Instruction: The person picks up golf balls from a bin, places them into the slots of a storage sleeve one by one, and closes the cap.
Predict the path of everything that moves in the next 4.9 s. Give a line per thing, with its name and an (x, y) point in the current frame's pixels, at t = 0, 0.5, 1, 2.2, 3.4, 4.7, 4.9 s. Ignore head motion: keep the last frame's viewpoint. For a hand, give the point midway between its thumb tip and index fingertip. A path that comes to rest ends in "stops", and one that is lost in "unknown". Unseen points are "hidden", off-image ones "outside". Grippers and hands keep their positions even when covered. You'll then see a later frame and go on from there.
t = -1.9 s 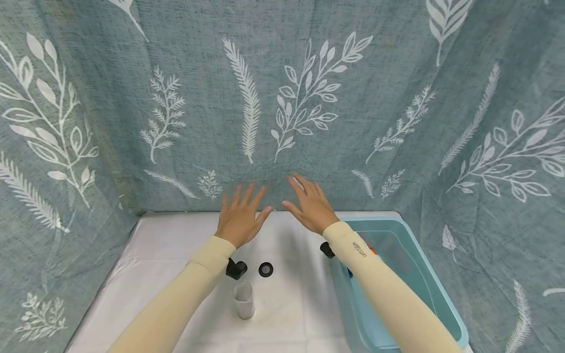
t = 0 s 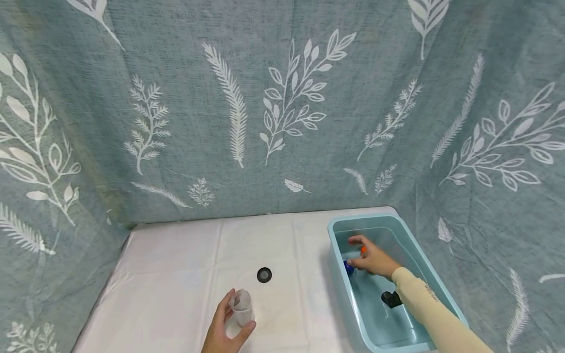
clear plastic storage sleeve: (243, 308) (243, 309) (244, 311) (250, 307) (259, 292) (260, 285) (262, 286)
blue golf ball: (349, 267) (349, 267) (348, 262) (350, 254) (292, 244) (254, 299) (256, 300)
left hand: (233, 299) (237, 303) (239, 305) (244, 300) (254, 285) (254, 278) (256, 279)
right hand: (335, 249) (333, 258) (328, 264) (333, 252) (278, 240) (272, 244) (290, 234)

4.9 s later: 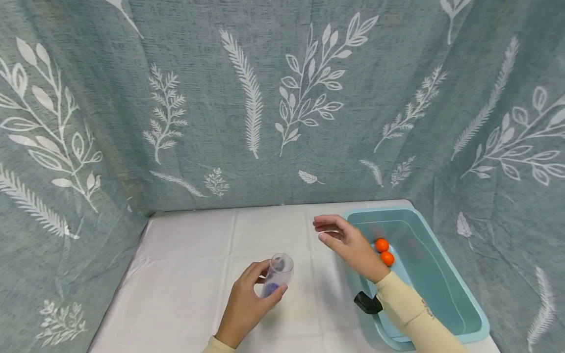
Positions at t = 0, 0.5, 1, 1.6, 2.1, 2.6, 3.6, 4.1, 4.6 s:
orange golf ball: (387, 259) (387, 259) (387, 259) (387, 259) (383, 255) (375, 247) (348, 222) (289, 247) (278, 279)
right hand: (305, 226) (347, 215) (372, 224) (375, 245) (376, 254) unknown

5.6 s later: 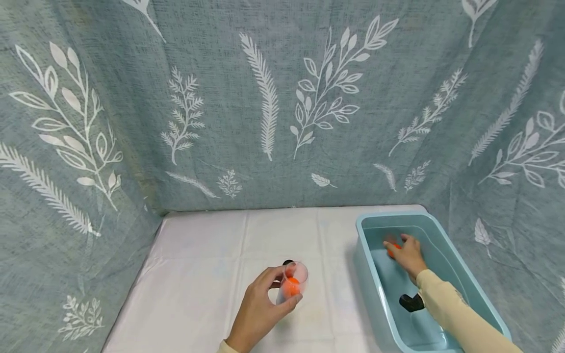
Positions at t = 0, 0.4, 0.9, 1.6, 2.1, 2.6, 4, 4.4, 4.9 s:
clear plastic storage sleeve: (293, 282) (290, 283) (286, 284) (286, 283) (293, 280) (292, 282) (277, 298) stops
black round cap: (289, 266) (289, 266) (289, 266) (289, 266) (289, 266) (289, 266) (288, 268) (292, 271) (279, 275)
orange golf ball: (393, 251) (394, 250) (394, 249) (394, 246) (376, 233) (307, 257) (277, 293) stops
left hand: (286, 279) (283, 279) (280, 281) (279, 280) (286, 277) (286, 276) (272, 292) stops
right hand: (380, 237) (380, 243) (380, 248) (379, 244) (356, 228) (292, 253) (274, 264) (275, 267) (267, 271)

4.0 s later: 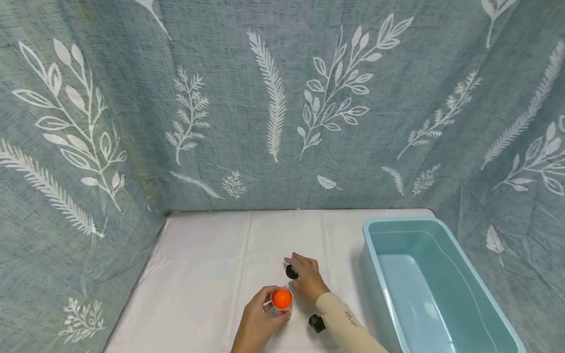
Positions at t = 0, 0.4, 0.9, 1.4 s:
black round cap: (292, 272) (296, 275) (284, 280) hidden

